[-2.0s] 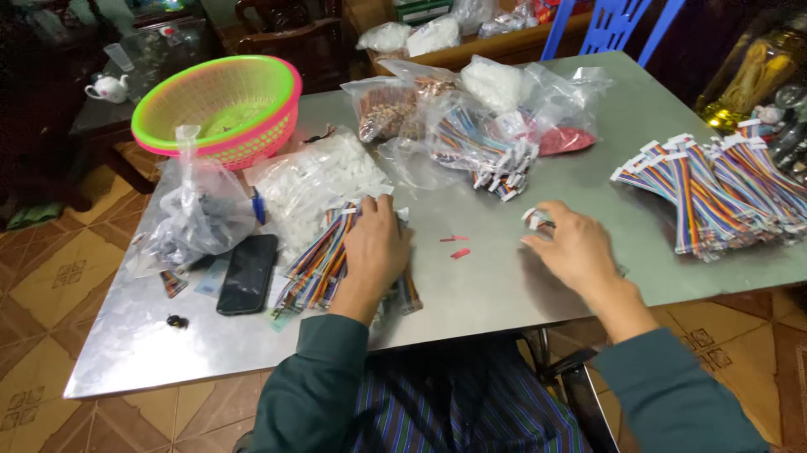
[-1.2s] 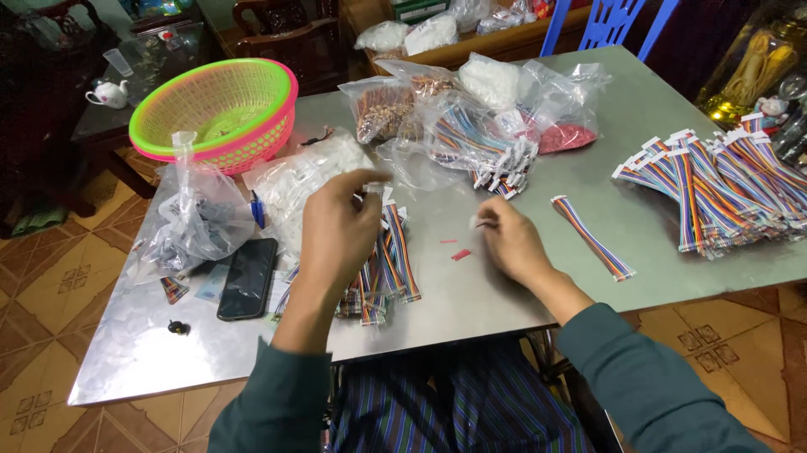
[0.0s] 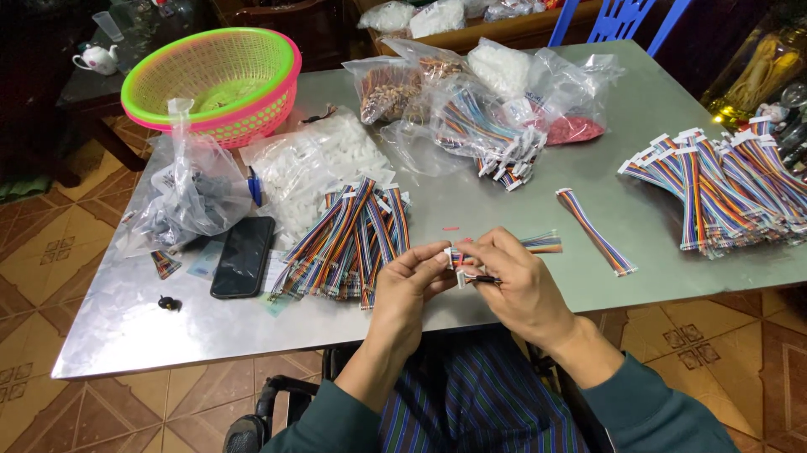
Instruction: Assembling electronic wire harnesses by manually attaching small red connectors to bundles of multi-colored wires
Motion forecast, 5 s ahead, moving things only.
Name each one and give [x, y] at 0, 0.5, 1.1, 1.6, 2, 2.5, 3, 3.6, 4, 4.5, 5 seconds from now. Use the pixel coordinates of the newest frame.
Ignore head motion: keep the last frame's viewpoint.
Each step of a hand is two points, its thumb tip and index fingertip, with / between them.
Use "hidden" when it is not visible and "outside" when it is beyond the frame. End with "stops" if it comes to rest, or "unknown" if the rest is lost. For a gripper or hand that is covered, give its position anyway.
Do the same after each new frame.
white connector tool with short black wires: [474, 278] [468, 263] [475, 265] [470, 260] [485, 252] [488, 217] [481, 221] [538, 211] [523, 256] [478, 280] [469, 282]
rainbow ribbon cable: [507, 250] [496, 241] [511, 247] [506, 242] [499, 254] [602, 230] stops
rainbow ribbon cable: hidden hidden hidden hidden hidden hidden hidden [416, 224] [480, 230] [508, 235] [499, 253]
small red connector strip: [450, 229] [450, 229] [450, 229] [450, 229] [450, 229] [450, 229] [471, 221] hidden hidden hidden hidden
left hand: [446, 258]/[447, 246] [455, 260]/[457, 251] [469, 265]/[469, 256] [457, 260]/[457, 251] [479, 254]/[468, 243] [389, 207]/[371, 189] [394, 198]/[388, 189] [436, 209]/[438, 191] [444, 262]/[445, 244] [446, 259]/[449, 248] [455, 261]/[457, 253]
right hand: [464, 265]/[453, 246] [455, 290]/[449, 238] [476, 267]/[489, 280] [469, 264]/[480, 274] [491, 262]/[492, 254] [482, 226]/[477, 215] [478, 223]/[477, 217] [526, 210]/[521, 201] [498, 253]/[491, 238] [468, 263]/[458, 245] [461, 269]/[445, 249]

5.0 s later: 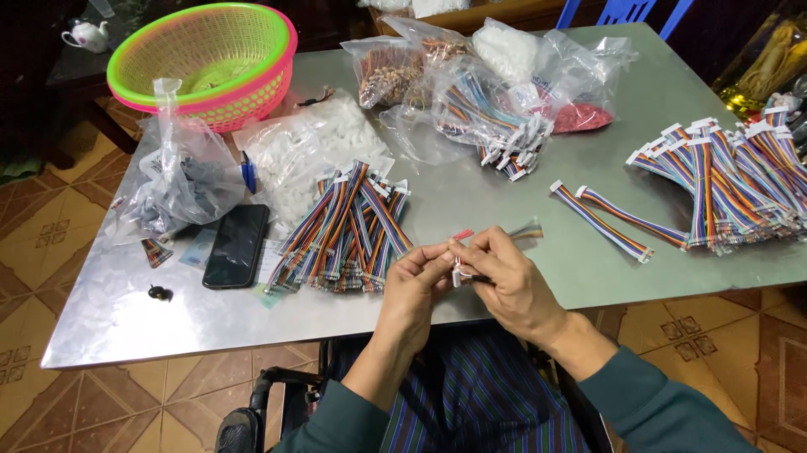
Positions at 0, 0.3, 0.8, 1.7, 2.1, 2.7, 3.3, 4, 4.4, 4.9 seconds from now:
white connector tool with short black wires: [468, 277] [472, 259] [466, 254] [485, 235] [480, 228] [479, 234] [476, 233] [493, 253] [469, 266] [487, 241]
rainbow ribbon cable: [499, 245] [503, 245] [501, 240] [579, 223] stops
rainbow ribbon cable: hidden hidden hidden hidden [362, 196] [366, 157] [426, 176] [496, 232] [511, 230] [496, 274]
left hand: [453, 254]/[456, 245] [452, 252]/[451, 242] [458, 254]/[458, 245] [388, 279]/[401, 230] [379, 181]/[372, 160] [382, 116]/[382, 106] [391, 216]/[392, 210] [434, 244]/[433, 228] [444, 245]/[443, 231] [444, 247]/[448, 234]
right hand: [460, 263]/[444, 242] [472, 261]/[478, 275] [466, 257]/[480, 271] [478, 242]/[471, 225] [480, 232]/[470, 226] [482, 239]/[478, 229] [479, 236]/[476, 232] [468, 248]/[457, 236] [463, 252]/[451, 233] [484, 248]/[468, 239]

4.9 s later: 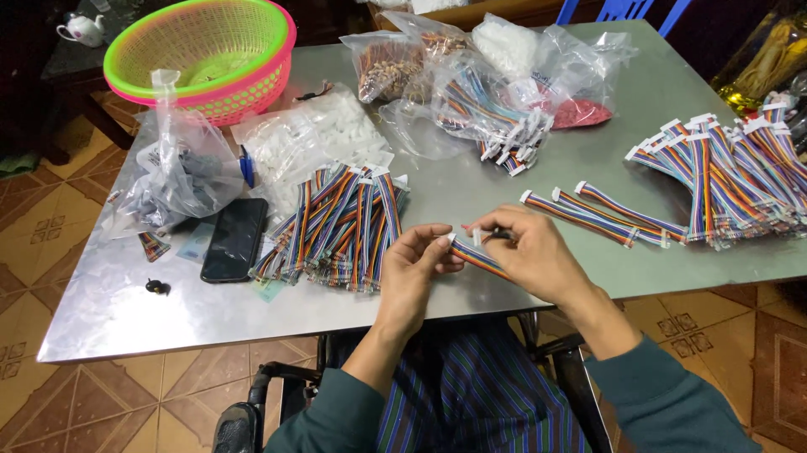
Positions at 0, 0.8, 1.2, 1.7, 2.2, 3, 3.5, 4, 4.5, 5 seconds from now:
white connector tool with short black wires: [489, 235] [477, 244] [475, 246] [480, 249] [481, 267] [474, 263] [463, 248] [464, 245] [464, 248] [531, 200]
rainbow ribbon cable: [498, 268] [506, 285] [503, 292] [516, 296] [525, 237] [513, 249] [500, 237] [505, 231] [510, 229] [570, 215]
left hand: [446, 241]/[449, 229] [457, 251]/[454, 230] [460, 253]/[458, 234] [458, 250]/[459, 235] [441, 249]/[441, 236] [453, 246]/[453, 233] [450, 245]/[449, 233] [456, 248]/[454, 236] [458, 250]/[456, 238] [422, 204]/[391, 174]
right hand: [486, 242]/[470, 233] [470, 256]/[463, 253] [463, 255]/[459, 256] [475, 262]/[467, 259] [478, 269]/[457, 235] [459, 261]/[450, 239] [451, 277]/[454, 224] [462, 249]/[475, 264] [460, 253]/[476, 263] [528, 214]/[531, 204]

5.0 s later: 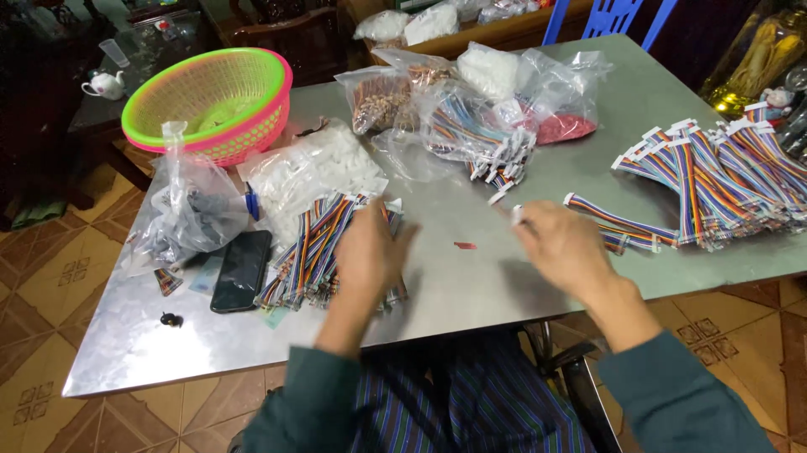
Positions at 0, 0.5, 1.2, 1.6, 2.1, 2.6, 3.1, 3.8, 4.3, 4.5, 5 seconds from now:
white connector tool with short black wires: [520, 216] [483, 243] [496, 226] [474, 242] [515, 222] [470, 269] [463, 273] [454, 259] [453, 259] [450, 258] [524, 209]
rainbow ribbon cable: [545, 230] [563, 232] [563, 232] [563, 232] [563, 232] [563, 232] [563, 232] [563, 232] [563, 232] [563, 232] hidden
rainbow ribbon cable: hidden hidden [399, 211] [449, 206] [469, 220] [494, 244] [484, 250] [483, 242] [484, 243] [480, 241] [560, 225]
left hand: [415, 227]/[384, 200] [392, 213]/[366, 195] [393, 168]/[391, 161] [422, 228]/[424, 223] [416, 253]/[415, 239] [435, 258]/[434, 243] [440, 258]/[443, 248] [449, 260]/[448, 249] [445, 258]/[444, 249] [441, 258]/[440, 249] [377, 213]/[348, 193]
right hand: [517, 230]/[520, 220] [478, 251]/[474, 240] [485, 236]/[478, 227] [478, 251]/[471, 241] [514, 228]/[495, 217] [460, 258]/[447, 245] [452, 270]/[436, 249] [454, 263]/[469, 275] [454, 264]/[468, 277] [449, 264]/[464, 276] [520, 221]/[525, 207]

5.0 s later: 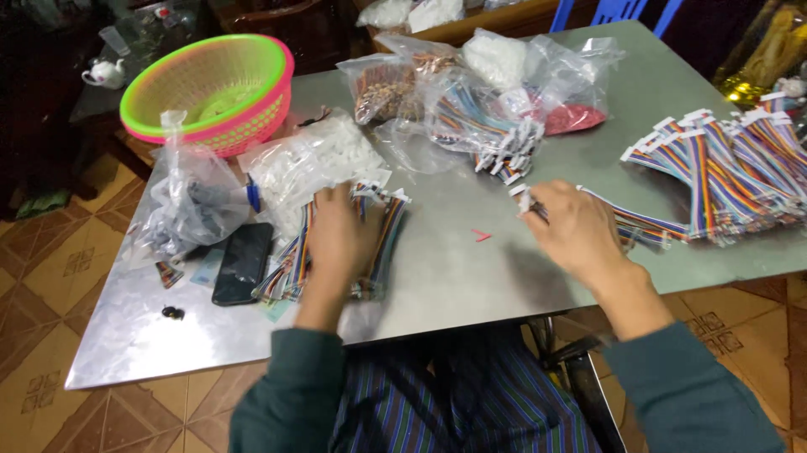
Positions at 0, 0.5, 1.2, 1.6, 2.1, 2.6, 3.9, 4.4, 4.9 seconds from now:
white connector tool with short black wires: [531, 204] [494, 231] [521, 209] [475, 261] [458, 272] [458, 250] [478, 250] [546, 199] [490, 236]
rainbow ribbon cable: [567, 221] [594, 239] [594, 239] [594, 239] [594, 239] [594, 239] [594, 239] hidden hidden
rainbow ribbon cable: hidden [346, 226] [414, 191] [485, 239] [491, 242] [491, 242] [494, 248] [581, 209] [595, 219]
rainbow ribbon cable: hidden hidden [404, 232] [404, 232] [404, 232] [404, 232] [404, 232] [404, 232] [441, 251]
left hand: [380, 208]/[350, 187] [364, 203]/[354, 187] [369, 197]/[372, 181] [433, 256]/[435, 243] [436, 254]/[437, 243] [437, 253]/[438, 244] [444, 257]/[441, 244] [452, 270]/[456, 248] [415, 217]/[428, 220]
right hand: [526, 216]/[532, 203] [488, 240]/[486, 232] [521, 213]/[502, 200] [455, 254]/[444, 246] [444, 262]/[438, 247] [456, 255]/[461, 266] [477, 260]/[478, 247] [542, 216]/[545, 198] [487, 243]/[484, 233]

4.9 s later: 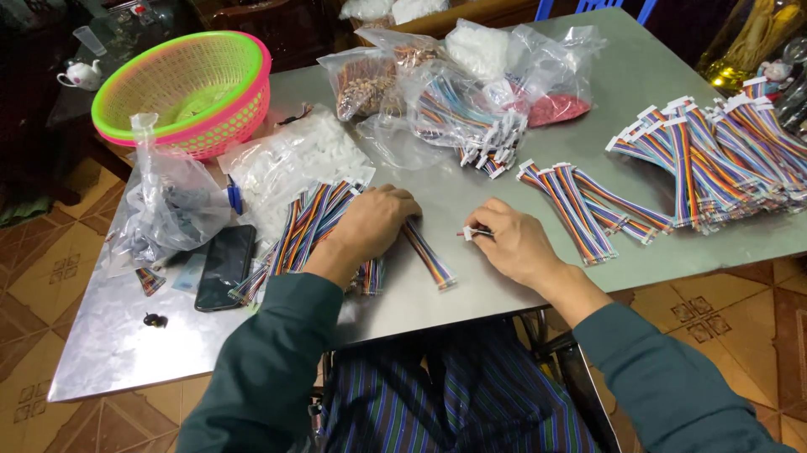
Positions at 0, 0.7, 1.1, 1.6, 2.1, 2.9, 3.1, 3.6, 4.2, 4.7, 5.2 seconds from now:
white connector tool with short black wires: [477, 233] [555, 180] [458, 260] [456, 267] [445, 270] [442, 274] [429, 262] [438, 258] [435, 259] [468, 242] [559, 138]
rainbow ribbon cable: [425, 252] [447, 236] [439, 255] [460, 242] [458, 250] [462, 252] [460, 237] [468, 242] [470, 238] [491, 244] [581, 230]
left hand: [401, 215]/[415, 218] [412, 247]/[401, 238] [421, 261]/[419, 246] [418, 257]/[422, 245] [423, 257]/[428, 249] [424, 257]/[430, 249] [418, 252]/[422, 243] [427, 254]/[427, 244] [423, 253]/[423, 246] [429, 251]/[429, 241] [455, 265]/[457, 254]
right hand: [474, 240]/[471, 230] [537, 178]/[530, 161] [435, 262]/[430, 250] [444, 265]/[430, 239] [438, 270]/[418, 250] [433, 272]/[418, 247] [424, 279]/[412, 240] [440, 259]/[456, 275] [436, 260]/[447, 273] [470, 251]/[471, 247] [537, 154]/[554, 135]

